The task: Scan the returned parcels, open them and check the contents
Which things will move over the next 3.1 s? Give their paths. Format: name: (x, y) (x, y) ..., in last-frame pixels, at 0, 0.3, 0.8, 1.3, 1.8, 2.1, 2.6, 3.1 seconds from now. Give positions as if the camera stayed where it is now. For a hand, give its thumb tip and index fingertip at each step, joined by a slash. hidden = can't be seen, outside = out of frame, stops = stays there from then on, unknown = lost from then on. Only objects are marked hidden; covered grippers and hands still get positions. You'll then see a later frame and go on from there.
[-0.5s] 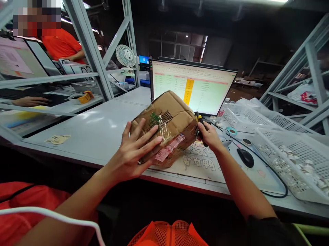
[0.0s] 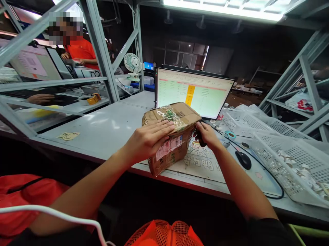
taped brown cardboard box: (171, 137) (165, 135) (135, 137) (144, 143) (162, 154) (161, 157) (164, 154) (165, 156)
black and yellow utility knife: (200, 135) (209, 129) (163, 128) (178, 124) (177, 126) (148, 142) (181, 150) (206, 156)
left hand: (168, 138)/(178, 130) (160, 132)/(165, 119) (116, 129)/(108, 120) (125, 119)/(122, 120) (135, 140)/(139, 132) (133, 139)/(139, 132) (131, 142)/(138, 134) (143, 144)/(156, 135)
right hand: (195, 122)/(195, 128) (207, 120)/(206, 122) (154, 133)/(152, 124) (171, 126)/(173, 122) (174, 131)/(172, 125) (151, 145)/(147, 145) (184, 153)/(178, 158) (207, 161)/(205, 154)

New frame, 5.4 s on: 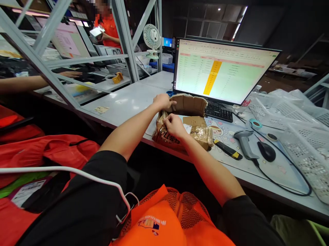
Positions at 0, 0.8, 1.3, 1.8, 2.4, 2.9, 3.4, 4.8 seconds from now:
taped brown cardboard box: (184, 125) (188, 132) (187, 135) (188, 133) (189, 131) (188, 134) stops
black and yellow utility knife: (228, 150) (233, 138) (177, 125) (179, 123) (203, 115) (177, 125) (196, 118) (195, 120)
left hand: (176, 103)/(168, 101) (179, 113)/(174, 114) (180, 113)/(178, 114) unknown
right hand: (163, 119)/(164, 123) (235, 143)/(235, 137) (177, 122)/(185, 125) (184, 123)/(191, 126) (197, 118)/(204, 121) (179, 123)/(190, 126) (196, 122)/(205, 124) (203, 125)/(198, 122)

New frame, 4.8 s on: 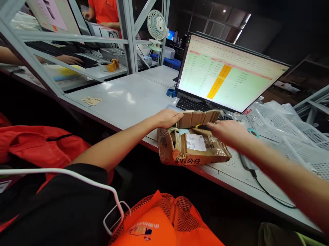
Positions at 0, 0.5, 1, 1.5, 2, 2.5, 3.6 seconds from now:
taped brown cardboard box: (192, 141) (190, 140) (195, 148) (196, 145) (191, 145) (190, 146) (196, 145)
black and yellow utility knife: (203, 127) (240, 133) (232, 157) stops
pale blue-white packaged product: (184, 132) (184, 132) (184, 132) (184, 132) (184, 132) (184, 132) (186, 144)
left hand: (183, 115)/(177, 123) (185, 114)/(179, 120) (186, 136)/(177, 124) (168, 121)/(169, 122) (162, 111)/(161, 110) (161, 106)/(161, 106) (186, 127)/(186, 126)
right hand: (210, 134)/(204, 130) (237, 141)/(239, 136) unknown

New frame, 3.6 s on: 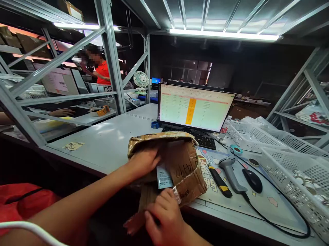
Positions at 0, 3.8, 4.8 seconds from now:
pale blue-white packaged product: (164, 174) (171, 148) (179, 156)
gray handheld barcode scanner: (232, 174) (232, 174) (220, 164)
left hand: (160, 157)/(162, 155) (170, 166)/(169, 156) (171, 170)/(163, 153)
right hand: (149, 211)/(147, 211) (278, 190)/(277, 181) (223, 177)/(224, 179)

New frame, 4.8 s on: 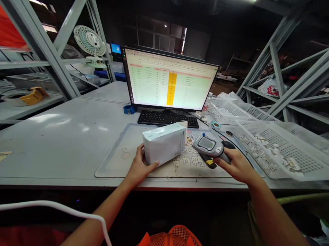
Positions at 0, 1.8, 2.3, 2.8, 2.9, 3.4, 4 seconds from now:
pale blue-white packaged product: (165, 143) (148, 150) outside hidden hidden hidden hidden
right hand: (214, 159)/(214, 159) (164, 159)/(163, 132) outside (250, 156)/(253, 153) (231, 150)/(235, 145) (225, 149)/(228, 143) (225, 149)/(228, 143)

